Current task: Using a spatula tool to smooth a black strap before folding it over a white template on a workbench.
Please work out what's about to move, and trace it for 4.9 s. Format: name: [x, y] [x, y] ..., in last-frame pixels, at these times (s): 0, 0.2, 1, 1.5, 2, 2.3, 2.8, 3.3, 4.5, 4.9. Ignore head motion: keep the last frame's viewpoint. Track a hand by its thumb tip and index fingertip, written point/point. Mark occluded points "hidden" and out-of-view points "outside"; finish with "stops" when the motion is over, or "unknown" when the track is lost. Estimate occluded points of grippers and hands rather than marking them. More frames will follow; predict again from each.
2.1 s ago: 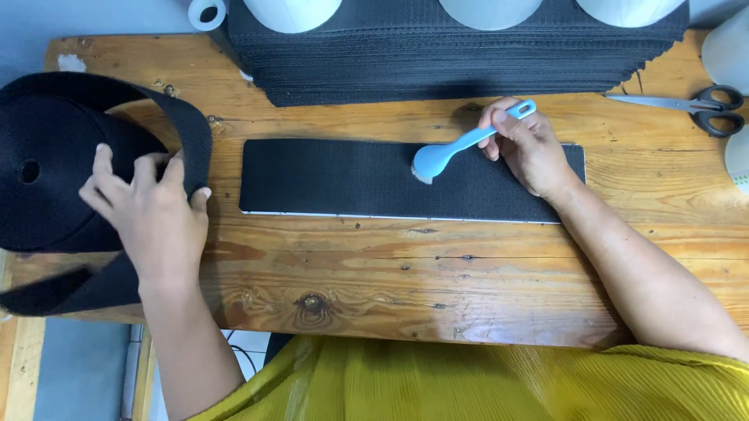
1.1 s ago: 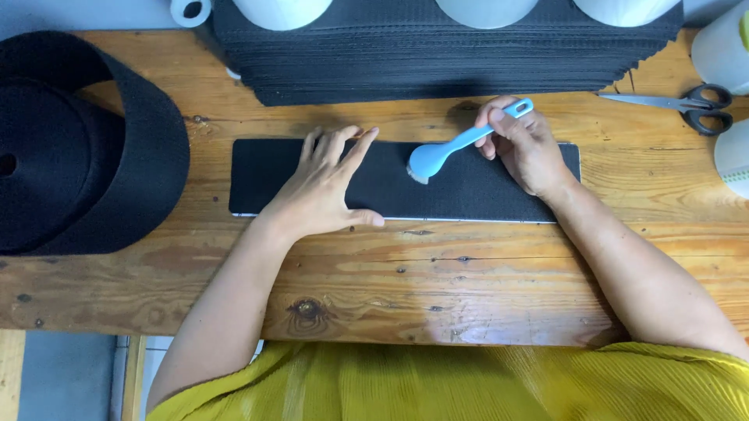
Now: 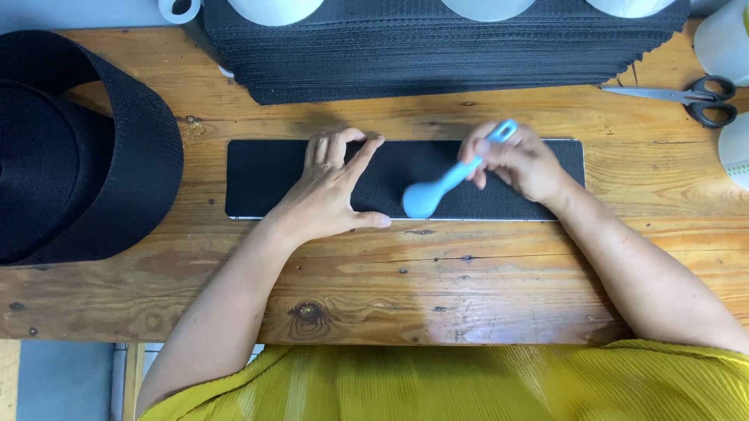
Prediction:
light blue brush: [458, 173] [459, 143] [442, 175] [449, 153] [468, 140] [464, 162] [451, 149] [466, 141] [475, 119] [460, 158]
flat black strap: [404, 179] [405, 178] [404, 179] [405, 179] [406, 179] [406, 178] [417, 184] [430, 180] stops
white printed template: [404, 181] [404, 181] [404, 181] [404, 181] [404, 181] [404, 181] [417, 185] [430, 181] stops
right hand: [472, 143]/[460, 156] [485, 123]/[470, 129] [463, 155]/[448, 160] [474, 134]/[460, 139] [499, 114]/[479, 123] [484, 132]/[472, 143] [480, 131]/[462, 137] [491, 115]/[475, 125] [506, 95]/[488, 104] [479, 128]/[464, 138]

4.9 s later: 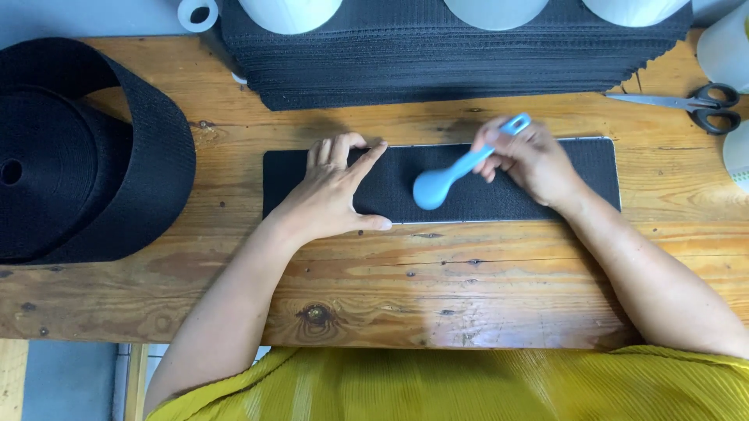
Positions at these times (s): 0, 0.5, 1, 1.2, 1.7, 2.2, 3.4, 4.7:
light blue brush: [467, 163] [464, 145] [469, 143] [467, 146] [462, 142] [462, 152] [457, 163] [457, 201]
flat black strap: [441, 184] [457, 185] [460, 185] [460, 185] [466, 186] [473, 186] [486, 188] [507, 194]
white printed template: [441, 184] [457, 185] [460, 185] [460, 185] [466, 186] [473, 186] [486, 188] [507, 193]
left hand: [387, 230]/[384, 145] [401, 231]/[398, 148] [391, 231]/[388, 147] [390, 230]/[389, 150] [395, 234]/[395, 152] [407, 235]/[402, 151] [393, 239]/[397, 157] [388, 245]/[397, 164]
right hand: [486, 133]/[471, 143] [489, 124]/[473, 131] [492, 119]/[475, 128] [491, 121]/[474, 129] [487, 123]/[471, 129] [483, 126]/[470, 136] [478, 138]/[466, 145] [462, 174]/[456, 182]

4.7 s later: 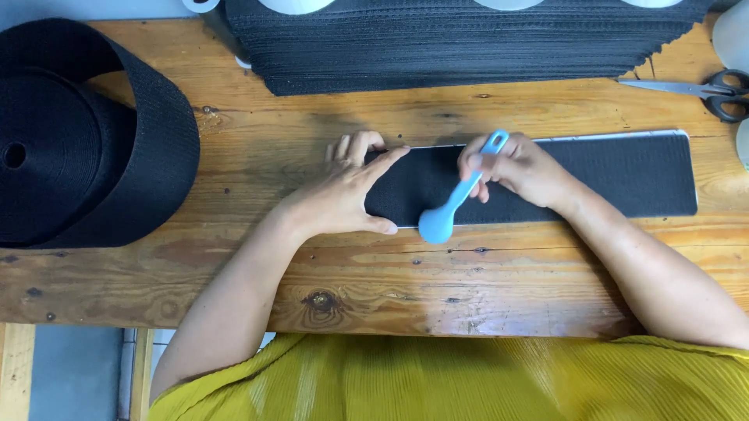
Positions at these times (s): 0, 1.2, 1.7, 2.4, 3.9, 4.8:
light blue brush: [463, 189] [458, 154] [455, 148] [457, 146] [444, 191] [579, 95]
flat black strap: [515, 182] [527, 181] [529, 180] [527, 178] [541, 177] [456, 157]
white printed template: [515, 181] [528, 180] [528, 179] [527, 177] [541, 174] [457, 156]
left hand: [393, 233]/[403, 151] [403, 238]/[410, 157] [407, 237]/[409, 149] [376, 236]/[381, 151] [383, 236]/[392, 157] [314, 211]/[324, 128]
right hand: [469, 162]/[463, 169] [479, 129]/[464, 139] [482, 128]/[465, 135] [481, 119]/[464, 129] [461, 167]/[448, 173] [593, 55]/[569, 94]

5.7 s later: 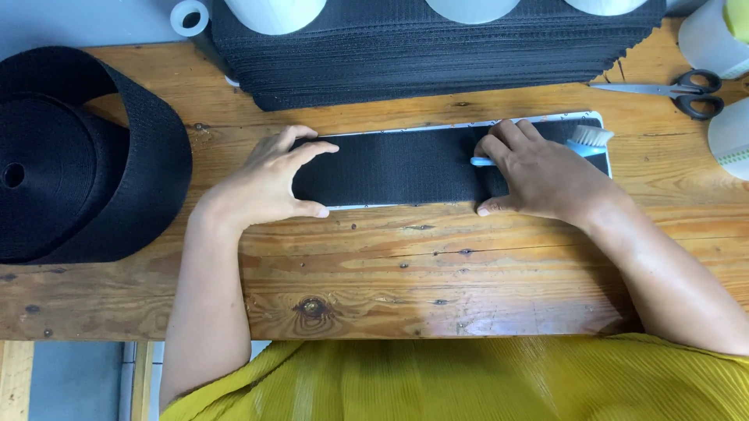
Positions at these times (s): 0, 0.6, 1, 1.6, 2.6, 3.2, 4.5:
light blue brush: [544, 152] [581, 135] [612, 118] [580, 111] [639, 66] [514, 123] [513, 141]
flat black strap: [439, 165] [429, 135] [437, 152] [400, 177] [358, 165] [350, 168] [339, 170]
white printed template: [439, 164] [431, 163] [431, 163] [431, 163] [431, 163] [431, 163] [380, 162]
left hand: [326, 223]/[331, 151] [303, 139]/[302, 132] [272, 112]/[271, 118] [256, 141]/[257, 132] [377, 204]/[392, 148] [374, 193]/[403, 164] [367, 203]/[390, 168]
right hand: [476, 211]/[487, 159] [512, 156]/[503, 140] [543, 128]/[520, 126] [503, 149]/[498, 115] [684, 14]/[624, 59] [532, 72]/[522, 101] [524, 98]/[519, 122]

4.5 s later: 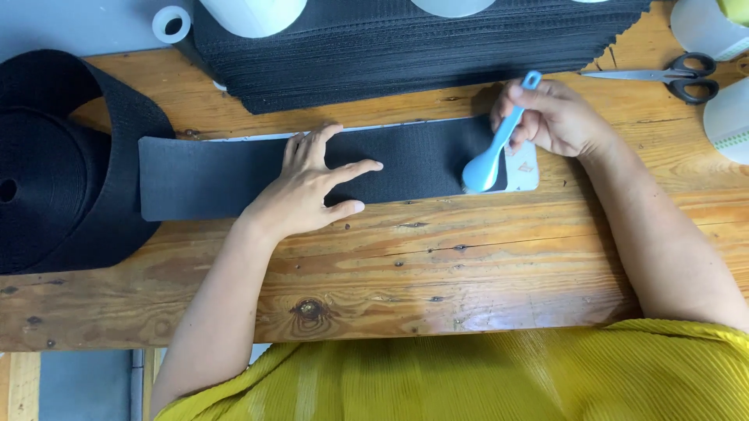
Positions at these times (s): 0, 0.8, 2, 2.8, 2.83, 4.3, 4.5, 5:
light blue brush: [502, 133] [529, 100] [535, 97] [540, 102] [538, 96] [616, 72] [596, 78] [629, 71]
flat black strap: [328, 171] [338, 162] [330, 166] [332, 167] [332, 167] [351, 162] stops
white printed template: [363, 163] [372, 150] [355, 147] [362, 149] [362, 148] [382, 141] stops
left hand: [358, 202]/[379, 167] [372, 194]/[391, 157] [373, 204]/[378, 161] [379, 204]/[382, 161] [379, 204]/[383, 161] [397, 195]/[402, 151] stops
right hand: [511, 90]/[507, 114] [569, 55]/[555, 80] [565, 57]/[545, 80] [566, 62]/[547, 83] [563, 65]/[546, 85] [669, 15]/[628, 56] [631, 27]/[601, 65] [704, 12]/[655, 57]

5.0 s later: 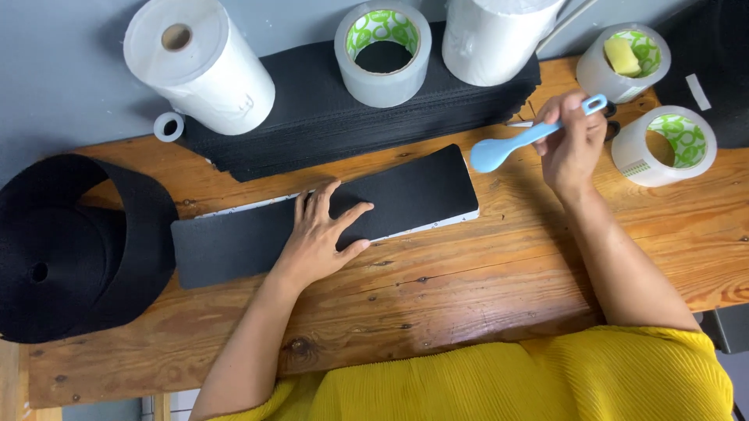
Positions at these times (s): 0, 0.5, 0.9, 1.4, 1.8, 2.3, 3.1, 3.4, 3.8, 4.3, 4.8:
light blue brush: [532, 134] [478, 153] [495, 150] [470, 187] [457, 195] [490, 164] [449, 169] [447, 189] [461, 177] [444, 194] [432, 188]
flat black strap: [328, 221] [329, 223] [328, 222] [330, 221] [331, 221] [333, 222] [342, 223] [343, 222] [343, 219] [351, 220] [374, 218]
white printed template: [336, 216] [333, 219] [333, 219] [335, 219] [337, 220] [340, 218] [350, 221] [351, 221] [350, 220] [358, 219] [379, 217]
left hand: [368, 242]/[369, 205] [378, 242]/[381, 202] [377, 241]/[385, 205] [379, 242]/[380, 201] [380, 241]/[380, 201] [378, 245]/[384, 205] [382, 246]/[383, 202] [380, 249]/[381, 201] [369, 250]/[369, 201] [376, 249]/[380, 201] [397, 249]/[382, 198]
right hand: [574, 93]/[549, 123] [494, 121]/[481, 141] [507, 114]/[495, 137] [467, 160]/[469, 177] [459, 168]/[456, 184] [494, 133]/[485, 155] [466, 149]/[451, 161] [456, 165]/[444, 177] [471, 149]/[460, 163] [451, 177]/[442, 182] [442, 174]/[433, 176]

